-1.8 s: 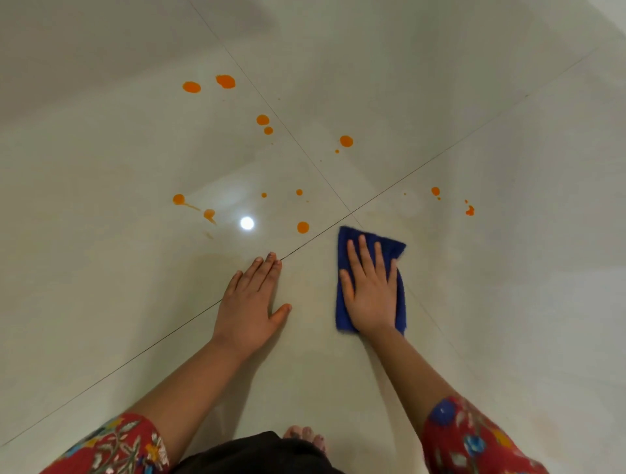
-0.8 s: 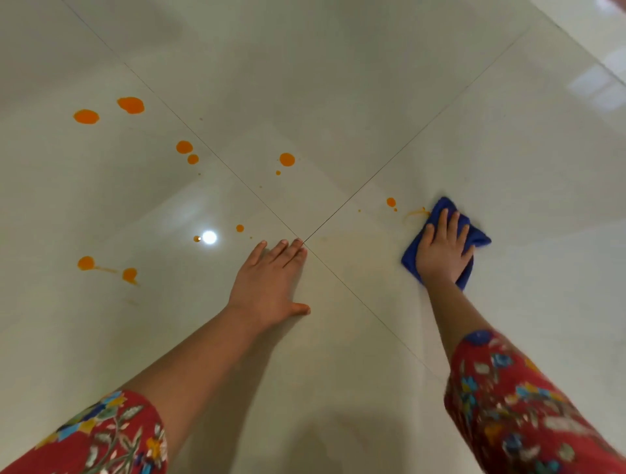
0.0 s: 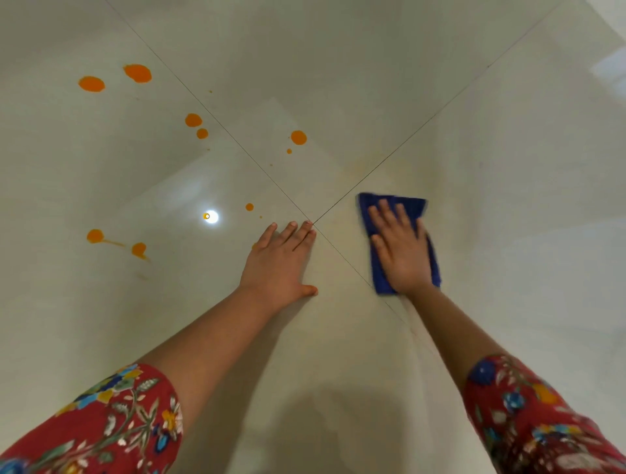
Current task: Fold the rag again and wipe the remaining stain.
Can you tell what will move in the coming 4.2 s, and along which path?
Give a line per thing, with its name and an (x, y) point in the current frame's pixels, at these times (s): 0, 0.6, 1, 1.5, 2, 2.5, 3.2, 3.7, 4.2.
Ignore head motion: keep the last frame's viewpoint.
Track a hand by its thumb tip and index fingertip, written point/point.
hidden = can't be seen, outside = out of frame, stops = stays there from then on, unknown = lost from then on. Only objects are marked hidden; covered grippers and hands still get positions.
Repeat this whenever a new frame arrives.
blue rag: (399, 243) (418, 234) (385, 277) (372, 271) (363, 265) (280, 344) (283, 242) (265, 221) (262, 255)
left hand: (322, 280)/(316, 218) (316, 289)/(310, 228) (248, 322)/(200, 257) (244, 320)/(193, 262) (244, 320)/(193, 262) (215, 319)/(180, 268) (165, 352)/(86, 282) stops
right hand: (377, 236)/(376, 209) (399, 219)/(413, 198) (366, 265)/(375, 240) (352, 260)/(363, 234) (344, 254)/(351, 228) (285, 321)/(272, 314) (254, 233)/(260, 201) (237, 215)/(243, 184) (229, 254)/(234, 217)

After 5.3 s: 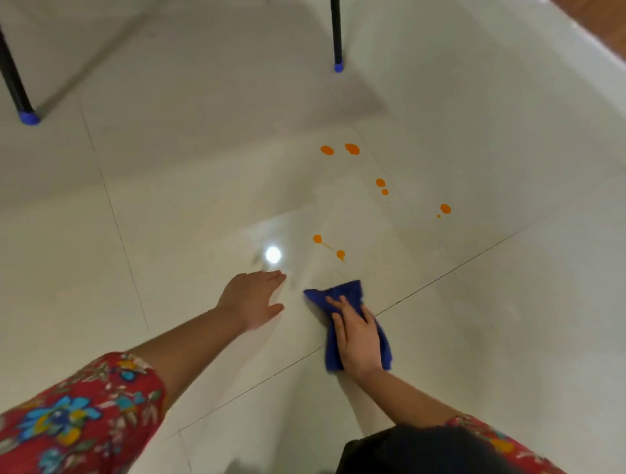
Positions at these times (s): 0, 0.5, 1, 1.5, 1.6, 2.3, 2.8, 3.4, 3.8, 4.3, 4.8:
blue rag: (350, 324) (376, 257) (389, 247) (361, 275) (373, 250) (320, 267) (361, 229) (355, 260) (326, 265) (305, 261) (291, 223)
left hand: (285, 300)/(285, 267) (281, 282)/(278, 264) (300, 261)/(284, 237) (306, 272)/(290, 244) (306, 272)/(289, 244) (296, 263)/(277, 240) (309, 233)/(300, 220) (285, 268)/(272, 243) (280, 268)/(270, 245) (250, 272)/(239, 258) (226, 305)/(212, 291)
right hand: (341, 310)/(333, 299) (360, 243)/(378, 255) (391, 224)/(380, 237) (339, 281)/(329, 255) (350, 250)/(347, 226) (333, 263)/(339, 269) (379, 222)/(371, 205) (332, 264)/(327, 239) (309, 271)/(299, 246) (287, 270)/(275, 245) (270, 228)/(261, 207)

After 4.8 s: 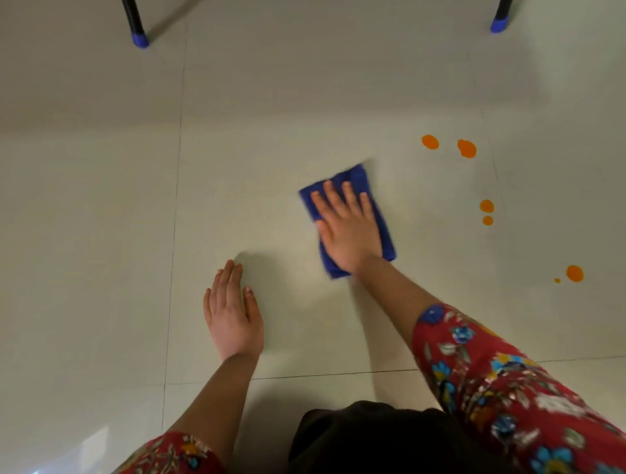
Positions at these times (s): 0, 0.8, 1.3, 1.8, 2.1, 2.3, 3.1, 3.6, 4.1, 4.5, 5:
blue rag: (347, 222) (320, 215) (389, 289) (437, 338) (523, 327) (506, 388) outside (611, 297) (571, 283) (541, 280) (536, 253)
left hand: (244, 289)/(238, 267) (216, 285)/(202, 264) (295, 280)/(293, 257) (370, 280)/(366, 247) (401, 284)/(399, 244) (426, 286)/(430, 241) (457, 291)/(448, 236) (457, 290)/(447, 237) (450, 281)/(448, 235) (410, 231)/(393, 182) (409, 232)/(392, 181)
right hand: (321, 220)/(320, 192) (294, 212)/(294, 185) (360, 286)/(358, 254) (409, 338)/(403, 304) (495, 311)/(507, 280) (472, 380)/(472, 344) outside (593, 270)/(621, 256) (552, 255)/(580, 242) (520, 256)/(542, 237) (521, 231)/(543, 214)

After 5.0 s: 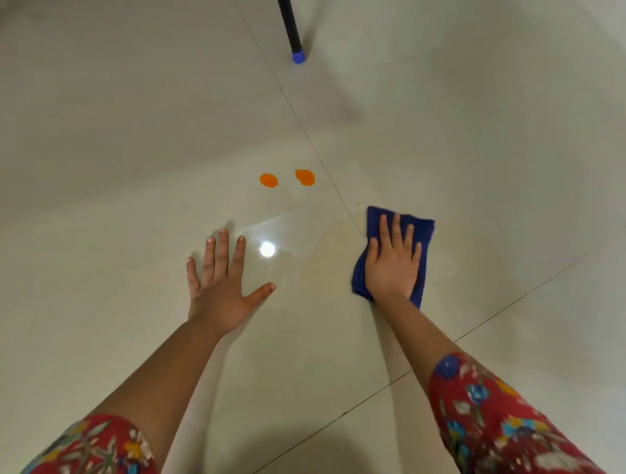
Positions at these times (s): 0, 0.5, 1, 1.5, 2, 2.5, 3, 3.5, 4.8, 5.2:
blue rag: (394, 256) (371, 257) (383, 234) (395, 210) (341, 226) (300, 247) (276, 294) (274, 272) (235, 184) (347, 161)
left hand: (272, 282)/(237, 235) (272, 281)/(237, 235) (271, 282)/(237, 235) (272, 282)/(236, 235) (270, 281)/(235, 234) (244, 275)/(185, 219) (232, 313)/(178, 234) (231, 312)/(175, 235) stops
right hand: (375, 240)/(388, 219) (348, 246)/(352, 220) (358, 222)/(366, 197) (373, 197)/(383, 176) (317, 229)/(308, 204) (276, 257)/(261, 232) (251, 303)/(234, 276) (252, 278)/(237, 250) (211, 183)/(207, 155) (327, 153)/(334, 132)

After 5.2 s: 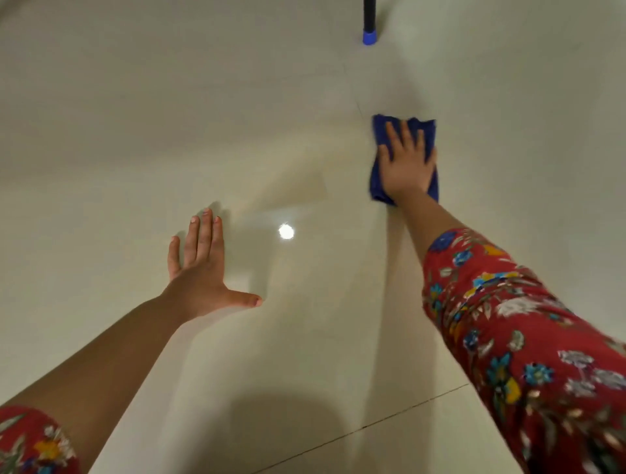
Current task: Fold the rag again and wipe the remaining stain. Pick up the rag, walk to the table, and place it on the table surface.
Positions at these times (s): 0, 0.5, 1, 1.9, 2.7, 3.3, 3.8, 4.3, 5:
blue rag: (404, 160) (436, 247) (368, 241) (146, 253) (307, 235) (324, 277) (455, 323) (364, 332) (275, 329)
left hand: (268, 304)/(215, 214) (267, 304)/(216, 216) (261, 295)/(209, 213) (83, 332)/(64, 304) (142, 355)/(131, 315) (274, 327)/(263, 286) (288, 349)/(285, 311) (140, 409)/(121, 377) outside
right hand: (385, 148)/(395, 126) (416, 227)/(433, 205) (341, 233)/(345, 203) (110, 269)/(95, 239) (276, 232)/(277, 200) (294, 275)/(293, 241) (430, 306)/(451, 280) (338, 318)/(355, 284) unknown

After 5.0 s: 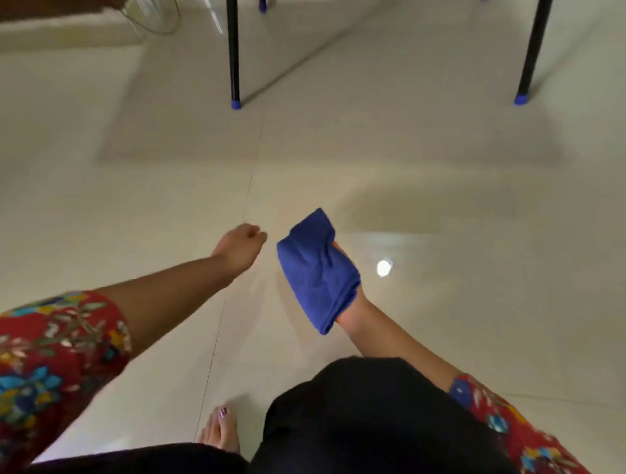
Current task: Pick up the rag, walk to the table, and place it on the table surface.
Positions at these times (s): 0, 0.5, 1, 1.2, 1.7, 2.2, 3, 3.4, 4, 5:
blue rag: (417, 254) (360, 181) (336, 187) (333, 167) hidden hidden hidden hidden hidden hidden
left hand: (262, 233)/(259, 229) (320, 128)/(328, 131) (302, 134)/(301, 126) (315, 114)/(315, 110) unknown

